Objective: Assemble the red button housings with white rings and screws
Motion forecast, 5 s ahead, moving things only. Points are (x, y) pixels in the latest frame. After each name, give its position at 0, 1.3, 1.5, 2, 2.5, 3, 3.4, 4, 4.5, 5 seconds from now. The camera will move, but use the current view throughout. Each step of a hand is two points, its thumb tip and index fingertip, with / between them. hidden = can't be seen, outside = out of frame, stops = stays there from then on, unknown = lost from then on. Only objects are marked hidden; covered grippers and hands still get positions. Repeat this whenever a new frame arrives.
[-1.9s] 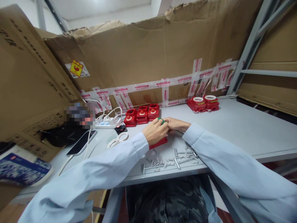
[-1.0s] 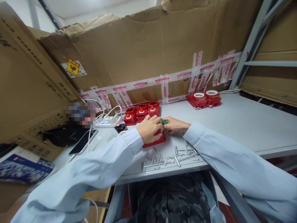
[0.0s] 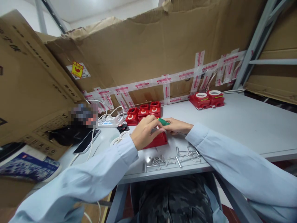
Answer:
green and yellow screwdriver: (164, 123) (164, 122) (165, 121) (165, 121) (166, 121) (166, 121) (171, 109) (154, 105) (151, 108) (148, 108)
red housing cover with white ring: (157, 136) (152, 135) (153, 134) (154, 134) (154, 134) (154, 134) (156, 132) (164, 132) stops
red base plate: (157, 143) (155, 143) (157, 142) (156, 141) (156, 141) (156, 141) (160, 140) (167, 141) stops
left hand: (164, 132)/(161, 132) (150, 147)/(151, 125) (152, 145)/(152, 124) (161, 155)/(167, 150) (164, 157)/(172, 157) (154, 149)/(160, 143) (155, 147)/(151, 120) (161, 144)/(157, 128) stops
right hand: (160, 130)/(160, 128) (161, 130)/(159, 127) (162, 129)/(161, 127) (164, 129)/(163, 127) (164, 129)/(163, 127) (163, 129)/(162, 127) (163, 114)/(168, 114) (146, 103)/(154, 110) (144, 108)/(152, 113) (140, 110)/(151, 113)

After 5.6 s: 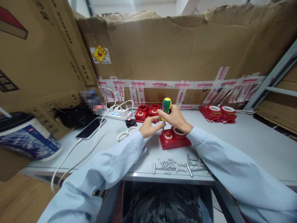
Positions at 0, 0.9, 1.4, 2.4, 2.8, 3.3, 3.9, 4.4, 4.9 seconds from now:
left hand: (166, 123)/(166, 118) (169, 107)/(162, 99) (177, 112)/(169, 101) (170, 109)/(165, 98) (170, 110)/(167, 99) (169, 110)/(169, 98) (167, 106)/(168, 96) (168, 108)/(171, 97) (172, 111)/(167, 96)
right hand: (159, 111)/(166, 116) (158, 114)/(161, 112) (158, 116)/(162, 115) (157, 116)/(159, 115) (159, 117)/(161, 118) (160, 116)/(164, 120) (158, 117)/(159, 117) (159, 118)/(160, 120) (157, 118)/(158, 119)

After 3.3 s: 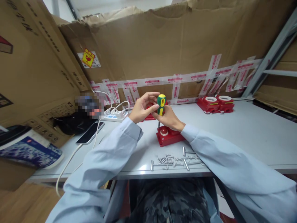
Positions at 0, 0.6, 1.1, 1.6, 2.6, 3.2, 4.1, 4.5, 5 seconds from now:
green and yellow screwdriver: (161, 107) (157, 106) (158, 108) (157, 107) (154, 106) (155, 106) (153, 106) (158, 102) (162, 99)
left hand: (160, 107)/(160, 94) (157, 103)/(158, 92) (159, 105)/(161, 93) (163, 107)/(158, 93) (158, 102)/(157, 91) (161, 104)/(157, 93) (160, 104)/(154, 93) (158, 128)/(156, 121) (161, 122)/(157, 125)
right hand: (154, 114)/(158, 116) (152, 114)/(153, 114) (152, 115)/(154, 117) (151, 116)/(152, 117) (150, 114)/(153, 115) (150, 114)/(152, 111) (150, 114)/(152, 110) (154, 108)/(157, 106) (157, 103)/(162, 102)

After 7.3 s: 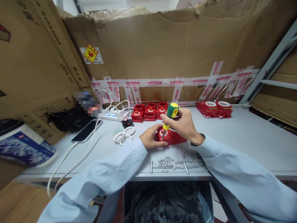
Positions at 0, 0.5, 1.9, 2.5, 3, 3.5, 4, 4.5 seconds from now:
green and yellow screwdriver: (170, 116) (169, 115) (163, 125) (164, 125) (162, 124) (163, 123) stops
right hand: (161, 115)/(169, 120) (160, 114)/(170, 119) (157, 112)/(165, 114) (156, 115)/(160, 112) (159, 118)/(157, 115) (159, 124)/(156, 116) (156, 117)/(158, 109) (160, 119)/(154, 110)

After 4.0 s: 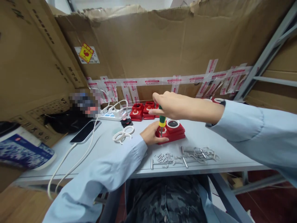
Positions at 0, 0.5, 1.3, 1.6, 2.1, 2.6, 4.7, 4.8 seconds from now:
green and yellow screwdriver: (162, 120) (163, 118) (160, 117) (160, 116) (162, 117) (162, 115) (226, 130) (211, 118)
left hand: (169, 140)/(167, 126) (169, 140)/(167, 125) (168, 141)/(167, 126) (169, 141)/(167, 124) (168, 140)/(167, 124) (168, 141)/(168, 125) (162, 155)/(162, 154) (162, 147)/(163, 145)
right hand: (155, 115)/(156, 107) (158, 117)/(153, 108) (161, 120)/(155, 110) (160, 119)/(152, 109) (162, 119)/(155, 107) (160, 117)/(156, 105) (207, 121)/(208, 114) (201, 108)/(199, 100)

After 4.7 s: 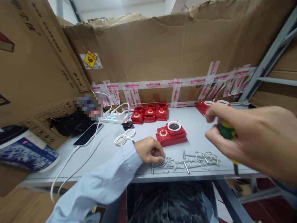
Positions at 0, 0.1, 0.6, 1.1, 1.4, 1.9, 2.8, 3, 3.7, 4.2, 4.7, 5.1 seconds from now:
green and yellow screwdriver: (228, 135) (212, 121) (187, 117) (193, 114) (198, 113) (199, 111) (197, 111) (197, 110) (184, 118) (193, 118) (191, 121) (189, 118)
red housing cover with white ring: (171, 132) (171, 132) (172, 130) (174, 114) (178, 106) (179, 105) (178, 106) (177, 106) (169, 119) (176, 115) (176, 121) (172, 115)
black round knob: (174, 126) (174, 126) (174, 126) (174, 126) (174, 129) (145, 119) (107, 129) (122, 120) hidden hidden hidden hidden
left hand: (162, 159)/(163, 158) (163, 151)/(163, 149) (173, 142)/(168, 122) (167, 129)/(160, 110) (177, 135)/(178, 125) (149, 121)/(149, 116) (116, 132)/(114, 124) (126, 122)/(124, 115) (171, 127)/(174, 110) (172, 123)/(171, 104) (172, 124)/(170, 107) (162, 111)/(166, 108)
right hand: (207, 125)/(209, 117) (202, 112)/(200, 103) (178, 130)/(172, 113) (180, 122)/(178, 113) (181, 111)/(183, 109) (182, 110)/(184, 106) (180, 112)/(183, 107) (180, 112)/(183, 107) (172, 126)/(171, 106) (179, 126)/(176, 99) (177, 130)/(175, 105) (174, 125)/(175, 104)

